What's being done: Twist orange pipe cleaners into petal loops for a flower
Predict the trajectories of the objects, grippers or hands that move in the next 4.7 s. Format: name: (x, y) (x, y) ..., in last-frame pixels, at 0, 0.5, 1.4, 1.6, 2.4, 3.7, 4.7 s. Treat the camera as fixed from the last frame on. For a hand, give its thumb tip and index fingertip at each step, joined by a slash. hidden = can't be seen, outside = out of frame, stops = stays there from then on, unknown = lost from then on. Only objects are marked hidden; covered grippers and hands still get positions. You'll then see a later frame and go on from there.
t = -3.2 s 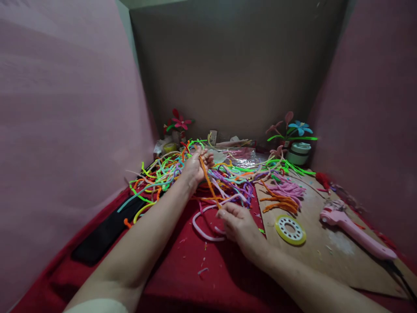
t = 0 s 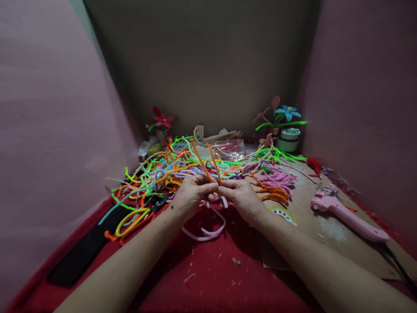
orange pipe cleaner: (212, 172) (208, 167) (205, 168) (204, 165) (191, 162) (205, 174) (211, 180)
left hand: (221, 185)/(219, 185) (220, 183)/(218, 185) (217, 179)/(214, 183) (218, 180)/(215, 181) (205, 169)/(202, 175) (216, 181)/(207, 190) (217, 180)/(211, 191)
right hand: (214, 187)/(208, 188) (211, 193)/(212, 199) (216, 189)/(219, 189) (218, 193)/(223, 189) (214, 204)/(206, 203) (211, 192)/(213, 199) (216, 189)/(219, 196)

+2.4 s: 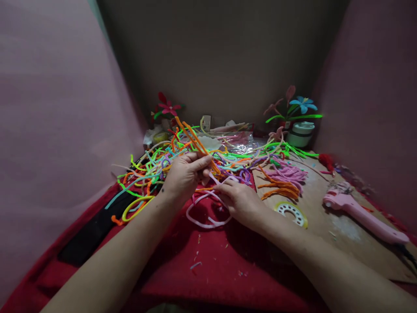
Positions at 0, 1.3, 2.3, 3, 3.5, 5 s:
orange pipe cleaner: (201, 150) (215, 163) (221, 170) (226, 170) (217, 185) (230, 171)
left hand: (215, 158)/(211, 164) (226, 172)/(215, 180) (226, 170)/(219, 182) (222, 184)/(220, 190) (224, 182)/(217, 188) (223, 176)/(221, 181)
right hand: (221, 195)/(213, 194) (221, 182)/(221, 190) (225, 179)/(229, 186) (226, 189)/(230, 194) (230, 187)/(228, 195) (223, 182)/(227, 189)

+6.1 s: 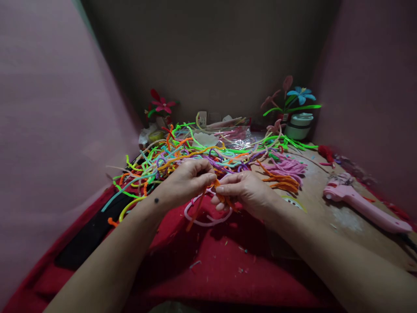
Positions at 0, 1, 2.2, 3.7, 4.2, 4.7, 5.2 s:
orange pipe cleaner: (215, 187) (220, 186) (227, 177) (219, 181) (219, 182) stops
left hand: (218, 177)/(216, 182) (219, 172)/(216, 179) (223, 175)/(226, 174) (218, 193)/(216, 198) (218, 196)/(216, 201) (218, 192)/(220, 196) (218, 187)/(218, 181)
right hand: (215, 192)/(216, 194) (217, 188)/(219, 194) (222, 179)/(223, 181) (223, 191)/(231, 199) (224, 193)/(229, 201) (223, 193)/(228, 201) (224, 184)/(227, 189)

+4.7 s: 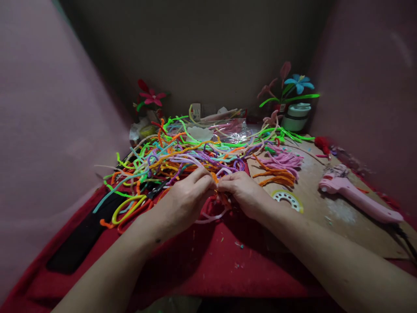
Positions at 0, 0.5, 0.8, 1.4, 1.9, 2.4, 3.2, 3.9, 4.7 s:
orange pipe cleaner: (216, 182) (216, 181) (218, 173) (219, 176) (219, 175) (221, 173) (217, 171) stops
left hand: (212, 190)/(214, 194) (212, 185)/(212, 179) (219, 186)/(218, 188) (219, 201)/(216, 205) (219, 184)/(218, 177) (222, 181)/(217, 178) (215, 178)/(213, 180) (216, 179)/(211, 182) (217, 183)/(211, 187)
right hand: (218, 190)/(222, 198) (219, 182)/(221, 187) (221, 175)/(223, 179) (219, 178)/(222, 177) (219, 177)/(221, 178) (220, 176)/(225, 180) (209, 183)/(213, 183) (217, 172)/(223, 172) (217, 179)/(213, 180)

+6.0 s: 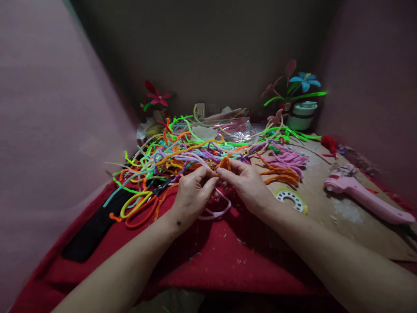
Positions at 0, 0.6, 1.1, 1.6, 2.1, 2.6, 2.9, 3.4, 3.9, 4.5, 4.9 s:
orange pipe cleaner: (224, 166) (224, 172) (224, 169) (226, 179) (219, 170) (212, 187) (213, 191) (212, 185) (216, 192) (216, 179) (215, 180)
left hand: (219, 180)/(219, 181) (220, 180)/(216, 182) (211, 171)/(211, 170) (224, 189)/(216, 199) (220, 177)/(213, 177) (215, 171)/(211, 181) (215, 171)/(207, 181) (217, 176)/(212, 182) (217, 178)/(213, 184) (220, 178)/(213, 187) (222, 183)/(214, 193)
right hand: (218, 170)/(219, 174) (220, 168)/(220, 172) (221, 168)/(221, 172) (224, 167)/(227, 177) (218, 171)/(219, 181) (207, 187)/(210, 197) (209, 187)/(210, 194) (211, 186)/(215, 195) (213, 190)/(213, 194) (219, 189)/(213, 199) (219, 190)/(217, 195)

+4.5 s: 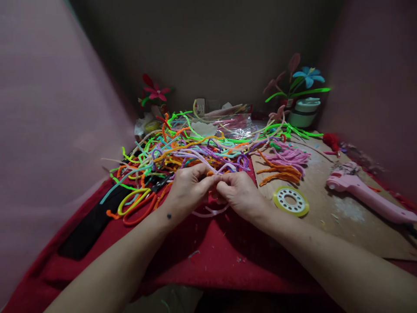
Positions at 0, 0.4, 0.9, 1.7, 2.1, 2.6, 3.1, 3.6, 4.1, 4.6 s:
orange pipe cleaner: (216, 177) (214, 177) (211, 174) (214, 184) (210, 186) (212, 188) (212, 188) (215, 183) stops
left hand: (220, 176)/(213, 184) (222, 181)/(213, 191) (217, 173)/(211, 180) (218, 178)/(212, 185) (216, 180)/(212, 186) (215, 178)/(211, 185) (216, 180)/(212, 187) (220, 173)/(215, 179) (212, 168)/(211, 176) (215, 167)/(209, 177)
right hand: (219, 187)/(213, 197) (218, 188)/(216, 193) (208, 184)/(207, 194) (210, 189)/(214, 193) (209, 191)/(212, 194) (208, 191)/(213, 196) (207, 190)/(214, 194) (212, 185)/(218, 193) (210, 186)/(220, 193) (213, 183)/(221, 190)

